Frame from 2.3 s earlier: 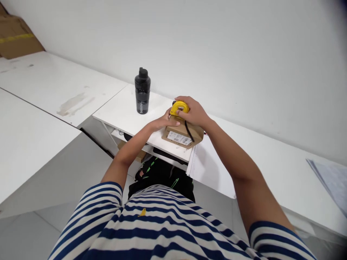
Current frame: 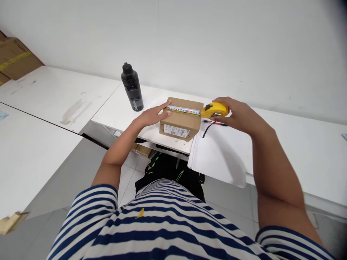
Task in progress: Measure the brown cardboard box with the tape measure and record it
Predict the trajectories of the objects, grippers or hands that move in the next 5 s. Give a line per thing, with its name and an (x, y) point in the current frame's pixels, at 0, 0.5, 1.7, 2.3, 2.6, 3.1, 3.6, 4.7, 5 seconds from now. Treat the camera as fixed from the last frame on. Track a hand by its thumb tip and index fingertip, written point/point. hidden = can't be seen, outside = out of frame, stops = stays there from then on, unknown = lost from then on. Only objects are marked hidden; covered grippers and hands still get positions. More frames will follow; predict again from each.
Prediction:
brown cardboard box: (181, 118) (181, 118) (180, 118) (168, 128) stops
yellow tape measure: (215, 110) (209, 109) (194, 124) (176, 110) (184, 111) (202, 116) (202, 115) (210, 116) (207, 115)
left hand: (170, 113)/(170, 101) (169, 111)/(169, 104) (175, 103)/(175, 93) (161, 111)/(159, 118) (159, 107)/(149, 117) (160, 113)/(151, 121) (159, 114)/(152, 121) (161, 116)/(154, 122) (160, 116)/(154, 124)
right hand: (212, 118)/(212, 106) (205, 116)/(203, 101) (187, 130)/(198, 114) (175, 119)/(173, 99) (184, 122)/(182, 100) (200, 121)/(196, 109) (201, 121)/(195, 109) (206, 120)/(201, 109) (205, 120)/(198, 109)

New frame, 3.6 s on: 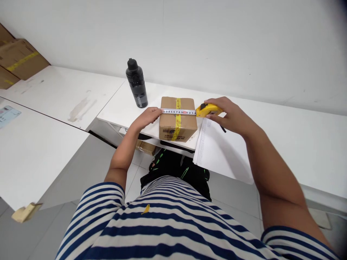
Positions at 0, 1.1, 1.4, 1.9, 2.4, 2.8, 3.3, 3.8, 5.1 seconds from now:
brown cardboard box: (178, 118) (178, 118) (178, 118) (178, 118) (181, 117) (179, 113) (180, 115) (184, 122) (185, 118)
yellow tape measure: (209, 110) (217, 110) (214, 109) (199, 127) (211, 112) (205, 128) (217, 99) (219, 107) (220, 105)
left hand: (163, 110)/(157, 117) (166, 111)/(159, 118) (165, 112)/(159, 120) (180, 119)/(174, 125) (173, 119)/(169, 107) (169, 133)/(160, 104) (191, 136)/(169, 109) (180, 133)/(180, 112) (174, 111)/(164, 121)
right hand: (207, 116)/(201, 103) (213, 115)/(207, 103) (211, 115)/(205, 103) (203, 130)/(199, 115) (215, 111)/(208, 110) (206, 127)/(205, 121) (220, 99)/(216, 95) (217, 114)/(218, 99) (217, 115)/(215, 100)

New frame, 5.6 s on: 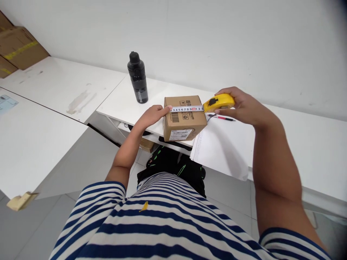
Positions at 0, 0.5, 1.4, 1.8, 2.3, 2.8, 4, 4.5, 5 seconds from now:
yellow tape measure: (219, 103) (215, 120) (202, 149) (202, 146) (202, 147) (202, 146) stops
red and black pen: (222, 118) (222, 118) (215, 114) (220, 120) (223, 119) (223, 120) (224, 121) (224, 121) (222, 123)
left hand: (172, 106)/(161, 116) (183, 118)/(171, 130) (201, 159)/(206, 141) (203, 156)/(206, 141) (202, 158)/(206, 142) (203, 158)/(207, 142) (203, 157)/(207, 141) (203, 157)/(208, 141) (207, 157)/(209, 138)
right hand: (214, 113)/(213, 98) (210, 131)/(213, 108) (225, 115)/(223, 114) (215, 110)/(206, 117) (209, 114)/(211, 123) (210, 115)/(212, 123) (211, 116)/(213, 124) (212, 116)/(213, 124) (218, 115)/(216, 115)

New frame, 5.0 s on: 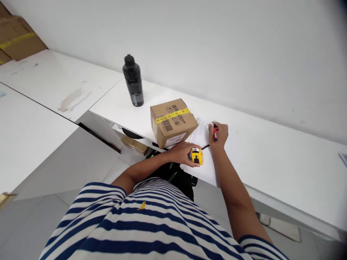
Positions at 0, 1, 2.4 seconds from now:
yellow tape measure: (196, 156) (244, 159) (211, 118)
red and black pen: (215, 133) (200, 132) (200, 132)
left hand: (197, 167)/(201, 148) (193, 157)/(189, 134) (164, 110)/(154, 117)
right hand: (212, 125)/(209, 125) (197, 165)/(206, 140) (207, 128)/(220, 110)

